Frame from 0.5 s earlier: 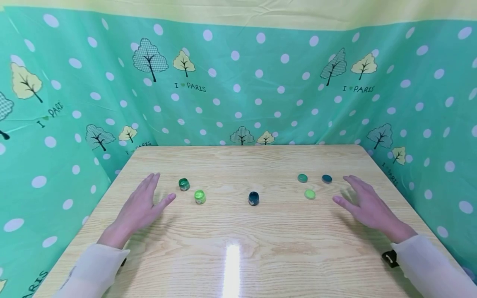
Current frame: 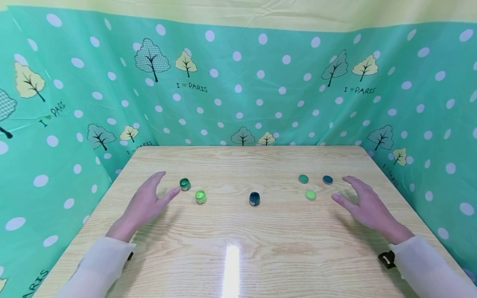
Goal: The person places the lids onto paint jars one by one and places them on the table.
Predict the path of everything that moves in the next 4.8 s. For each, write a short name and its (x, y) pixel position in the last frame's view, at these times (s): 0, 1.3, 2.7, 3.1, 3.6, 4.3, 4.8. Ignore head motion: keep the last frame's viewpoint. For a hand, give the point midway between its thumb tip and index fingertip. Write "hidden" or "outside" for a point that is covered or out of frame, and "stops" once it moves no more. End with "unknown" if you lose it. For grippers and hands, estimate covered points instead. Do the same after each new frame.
dark green paint jar: (185, 185) (185, 185) (185, 183) (185, 180) (191, 179) (198, 183) (205, 187)
left hand: (166, 181) (181, 182) (184, 185) (186, 182) (190, 181) (198, 186) (205, 191)

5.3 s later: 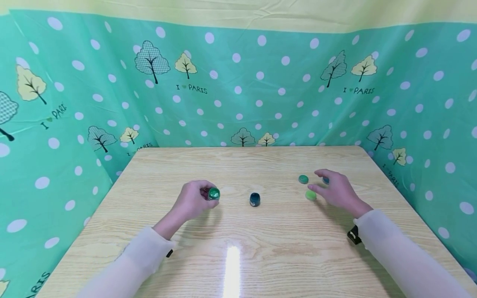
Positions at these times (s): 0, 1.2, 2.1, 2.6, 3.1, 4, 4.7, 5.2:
dark green paint jar: (213, 194) (221, 201) (223, 204) (225, 204) (228, 205) (231, 209) (234, 212) (237, 212)
dark green jar lid: (303, 179) (303, 179) (301, 179) (304, 178) (302, 179) (296, 181) (291, 184) (286, 187)
left hand: (214, 199) (222, 207) (224, 209) (226, 210) (228, 211) (231, 214) (234, 217) (236, 216)
right hand: (311, 179) (302, 178) (300, 180) (301, 179) (299, 181) (294, 184) (288, 187) (283, 190)

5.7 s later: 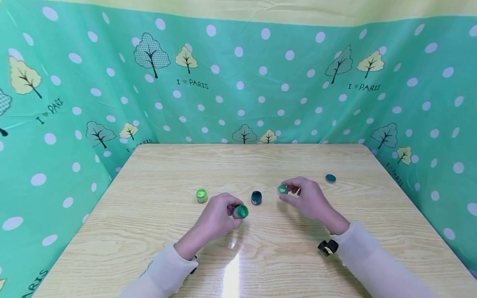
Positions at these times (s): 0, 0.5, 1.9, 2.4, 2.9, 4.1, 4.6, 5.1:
dark green jar lid: (282, 190) (278, 191) (268, 196) (262, 199) (260, 201) (255, 207) (255, 209) (253, 210)
left hand: (239, 217) (240, 218) (244, 217) (244, 216) (245, 216) (247, 217) stops
right hand: (280, 192) (274, 195) (264, 199) (259, 201) (257, 204) (252, 210) stops

